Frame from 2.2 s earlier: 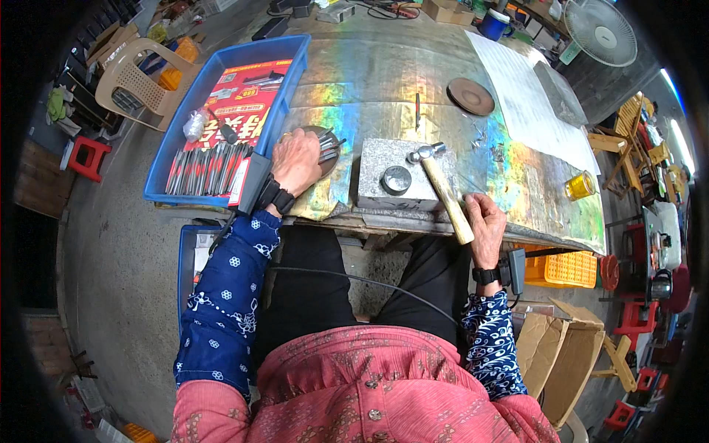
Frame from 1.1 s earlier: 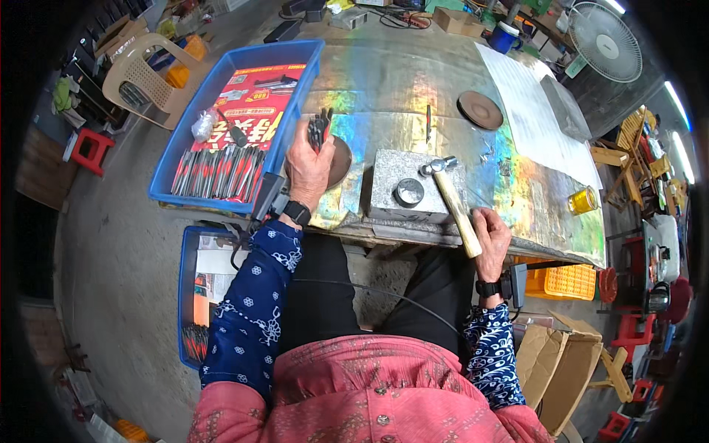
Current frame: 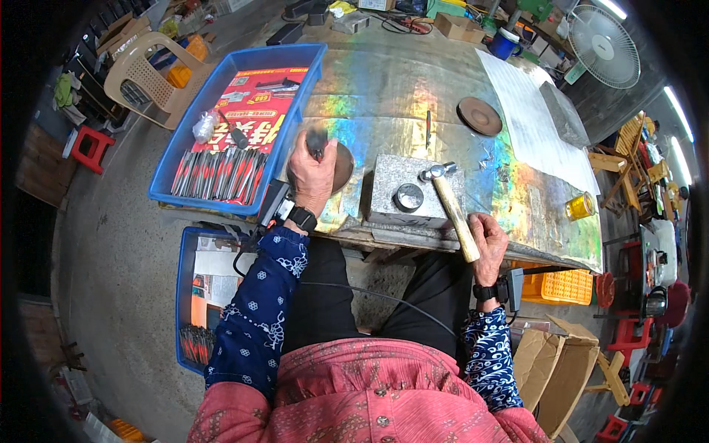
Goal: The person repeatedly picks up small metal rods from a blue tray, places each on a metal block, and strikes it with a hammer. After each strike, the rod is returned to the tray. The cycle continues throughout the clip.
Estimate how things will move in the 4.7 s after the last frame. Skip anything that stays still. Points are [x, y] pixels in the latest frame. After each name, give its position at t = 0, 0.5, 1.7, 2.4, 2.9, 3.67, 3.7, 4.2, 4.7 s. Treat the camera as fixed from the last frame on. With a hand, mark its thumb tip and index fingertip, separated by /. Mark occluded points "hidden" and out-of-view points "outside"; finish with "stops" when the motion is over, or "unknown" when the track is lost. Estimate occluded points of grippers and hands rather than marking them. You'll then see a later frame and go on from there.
bundle of dark metal rods: [317, 144] [301, 142] [181, 327] [192, 332] [187, 333] [194, 331] [194, 331] hidden hidden
left hand: [337, 140]/[319, 132] [324, 142]/[311, 135] [188, 322]/[182, 327] [200, 330]/[188, 333] [190, 334]/[182, 338] [205, 328]/[189, 332] stops
right hand: [475, 218]/[472, 218] [475, 217]/[472, 213] [421, 290]/[423, 289] [405, 339]/[403, 334] [404, 341]/[399, 335] [387, 347]/[381, 342] stops

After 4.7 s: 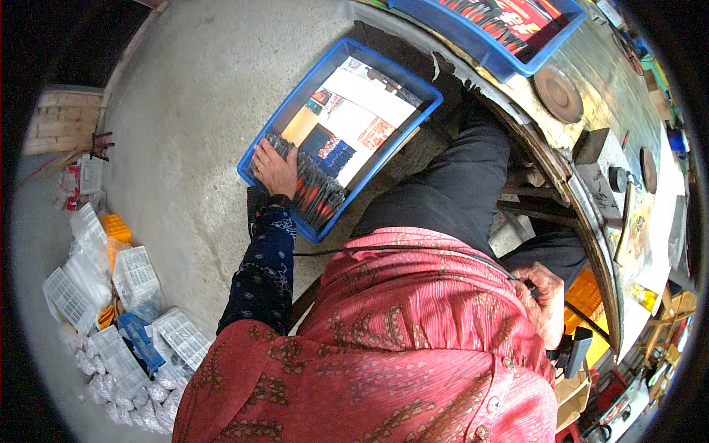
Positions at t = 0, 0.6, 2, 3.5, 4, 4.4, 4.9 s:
red-banded metal rod: hidden hidden hidden [523, 15] [575, 79] [600, 117] [603, 145]
left hand: [294, 150]/[262, 141] [292, 151]/[262, 141] [448, 14]/[440, 5] [521, 29]/[521, 20] [572, 92]/[575, 83] [599, 130]/[601, 121] [601, 154]/[605, 147]
right hand: [515, 284]/[515, 277] [513, 284]/[513, 277] [548, 273]/[549, 269] [624, 212]/[630, 207] [630, 204]/[629, 207] [622, 217]/[626, 220] [632, 230]/[633, 228]

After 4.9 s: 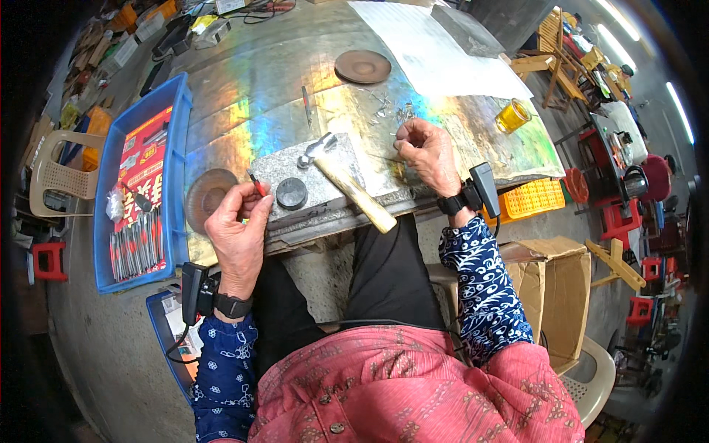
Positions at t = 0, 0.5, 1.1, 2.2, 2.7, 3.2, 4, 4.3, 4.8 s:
wooden-handled ball-peen hammer: [348, 184] [348, 184] [348, 184] [348, 184] [343, 178] [343, 176] [360, 151] [339, 173] [415, 94]
red-banded metal rod: [260, 189] [243, 192] [252, 227] [248, 227] [250, 169] [259, 168] [293, 174] stops
tiny metal tip: hidden [385, 167] [304, 249] [298, 239] hidden hidden hidden hidden hidden
left hand: [268, 197]/[264, 187] [268, 201]/[263, 192] [264, 235]/[269, 220] [268, 232]/[268, 220] [273, 181]/[271, 174] [280, 179]/[277, 172] [293, 186]/[289, 174] stops
right hand: [398, 142]/[398, 138] [392, 165]/[389, 160] [316, 251]/[313, 243] [307, 245]/[314, 238] [368, 211]/[368, 183] [367, 211]/[367, 182] [401, 203]/[407, 170] [400, 224]/[398, 182] [443, 224]/[451, 149]

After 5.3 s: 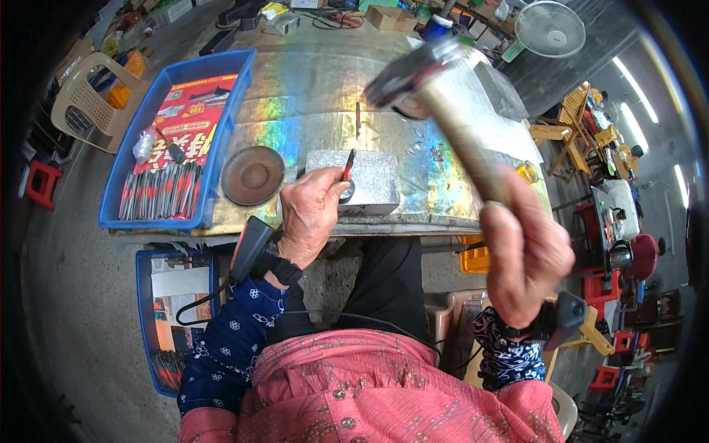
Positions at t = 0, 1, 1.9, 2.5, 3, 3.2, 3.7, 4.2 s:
wooden-handled ball-peen hammer: [463, 135] [409, 185] [382, 189] [389, 192] stops
red-banded metal rod: [347, 173] [270, 160] [257, 174] stops
red-banded metal rod: hidden hidden hidden hidden hidden [170, 146] [273, 157] [308, 167]
left hand: [342, 183]/[344, 171] [267, 179]/[263, 164] [227, 177]/[234, 168] [198, 187]/[189, 185] [182, 179]/[178, 180] [178, 161]/[181, 155] [284, 165]/[285, 157] [316, 176]/[315, 168]
right hand: [487, 207]/[491, 169] [424, 208]/[430, 192] [399, 216]/[409, 193] [406, 211]/[412, 195] [424, 187]/[427, 180] [430, 179]/[432, 173] [423, 169]/[425, 168] [427, 174]/[433, 168]

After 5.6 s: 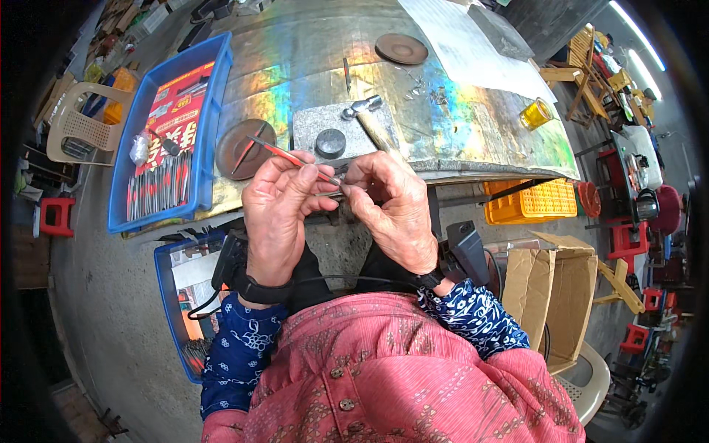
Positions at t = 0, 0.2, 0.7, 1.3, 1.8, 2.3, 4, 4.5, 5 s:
wooden-handled ball-peen hammer: [379, 134] [379, 134] [379, 134] [380, 138] [379, 137] [379, 137] [386, 104] [387, 106] [394, 124]
red-banded metal rod: [290, 158] [288, 161] [289, 164] [297, 118] [305, 118] [308, 121] [336, 128] [335, 130] [298, 121]
left hand: [307, 166]/[309, 156] [309, 169]/[311, 159] [305, 171]/[311, 162] [314, 129]/[315, 123] [320, 130]/[320, 125] [321, 132]/[320, 126] [334, 140]/[331, 127] [333, 139]/[329, 129] [306, 140]/[300, 125]
right hand: [355, 189]/[353, 175] [351, 188]/[355, 177] [344, 189]/[350, 183] [393, 167]/[399, 145] [391, 171]/[396, 142] [388, 169]/[395, 140] [424, 152]/[421, 117] [426, 153]/[426, 123] [420, 155]/[424, 133]

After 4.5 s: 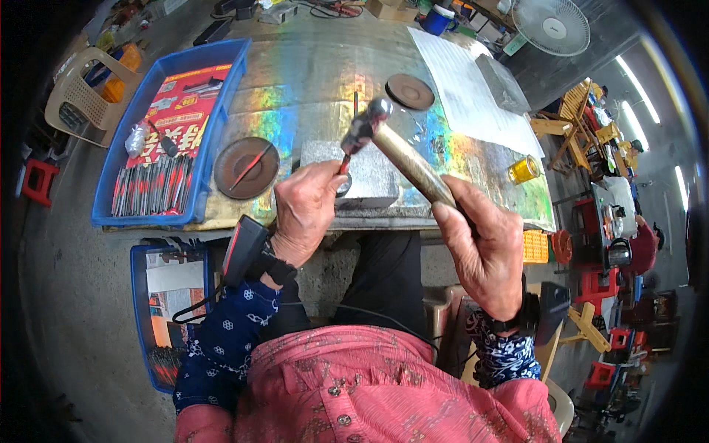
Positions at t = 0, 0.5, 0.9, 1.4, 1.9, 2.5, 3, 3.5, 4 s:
wooden-handled ball-peen hammer: [412, 166] [404, 175] [387, 180] [386, 179] [386, 181] [388, 189] stops
red-banded metal rod: [343, 167] [310, 152] [253, 164] [258, 162] [250, 170] stops
red-banded metal rod: hidden hidden hidden hidden hidden hidden [158, 155] [196, 141] [239, 152]
left hand: [340, 176]/[339, 166] [314, 172]/[311, 156] [242, 179]/[239, 174] [242, 172]/[244, 168] [169, 183]/[165, 180] [166, 190]/[159, 182] [156, 171]/[152, 166] [199, 159]/[202, 149] [246, 165]/[249, 161]
right hand: [436, 213]/[440, 185] [421, 206]/[429, 186] [404, 212]/[408, 184] [397, 215]/[404, 183] [398, 215]/[405, 184] [408, 200]/[418, 179] [416, 160]/[416, 150] [407, 148]/[407, 147] [419, 156]/[425, 151]

